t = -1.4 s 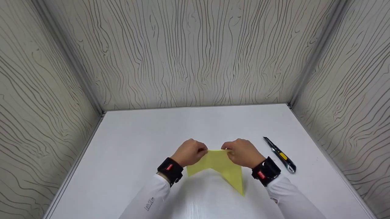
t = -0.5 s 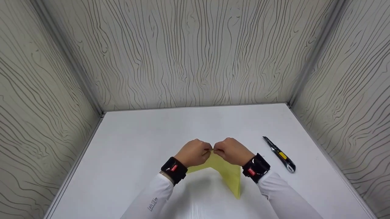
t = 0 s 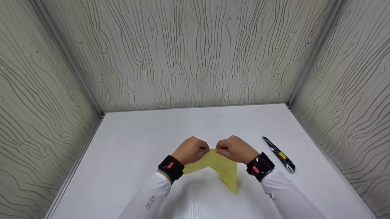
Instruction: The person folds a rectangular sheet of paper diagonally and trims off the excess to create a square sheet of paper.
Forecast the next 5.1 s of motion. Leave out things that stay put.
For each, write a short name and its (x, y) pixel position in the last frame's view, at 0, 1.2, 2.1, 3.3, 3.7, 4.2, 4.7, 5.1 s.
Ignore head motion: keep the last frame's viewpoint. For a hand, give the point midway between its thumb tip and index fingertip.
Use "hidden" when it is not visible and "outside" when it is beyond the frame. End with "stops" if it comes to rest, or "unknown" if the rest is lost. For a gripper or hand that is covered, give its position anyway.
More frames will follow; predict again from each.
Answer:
yellow sheet of paper: (215, 162) (213, 157) (211, 154) (216, 153) (218, 151) (218, 150) (219, 141) (219, 144)
left hand: (214, 156) (205, 152) (199, 149) (193, 148) (191, 147) (191, 140) (201, 143) (220, 169)
right hand: (221, 157) (228, 152) (232, 150) (237, 147) (240, 145) (241, 146) (245, 145) (244, 152)

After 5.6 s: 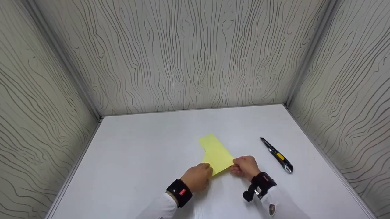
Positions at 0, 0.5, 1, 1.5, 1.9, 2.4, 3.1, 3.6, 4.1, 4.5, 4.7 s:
black and yellow utility knife: (278, 155) (278, 155) (278, 155) (276, 154) (276, 154) (267, 153) (245, 163) (237, 176) (242, 172) stops
left hand: (212, 182) (212, 185) (213, 184) (213, 183) (212, 183) (212, 182) (212, 181) (212, 181) (208, 183) (214, 173) (218, 177)
right hand: (238, 167) (244, 165) (264, 151) (280, 160) (281, 162) (271, 160) (247, 172) (240, 184) (245, 181) stops

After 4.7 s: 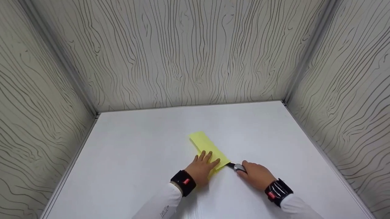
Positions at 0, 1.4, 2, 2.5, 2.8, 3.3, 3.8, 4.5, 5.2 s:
black and yellow utility knife: (242, 168) (244, 168) (241, 173) (237, 176) (238, 176) (238, 174) (237, 172) (236, 170) (234, 168)
right hand: (245, 177) (248, 177) (245, 181) (242, 185) (242, 184) (243, 182) (242, 181) (241, 179) (239, 176)

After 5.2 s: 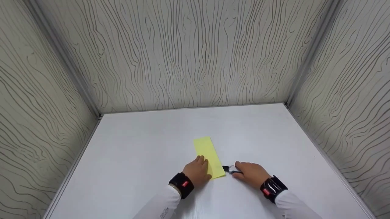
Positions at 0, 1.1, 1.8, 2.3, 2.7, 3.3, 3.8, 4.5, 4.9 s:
left hand: (212, 173) (213, 173) (213, 173) (212, 177) (210, 181) stops

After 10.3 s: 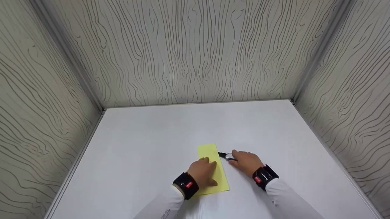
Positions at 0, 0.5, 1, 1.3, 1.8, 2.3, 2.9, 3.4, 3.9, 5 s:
black and yellow utility knife: (232, 158) (231, 156) (230, 155) (230, 154) (229, 152) (228, 151) (228, 151) (231, 150) (252, 149) (278, 149)
right hand: (235, 165) (235, 164) (234, 163) (234, 162) (233, 160) (231, 158) (232, 158) (235, 157) (258, 155) (281, 156)

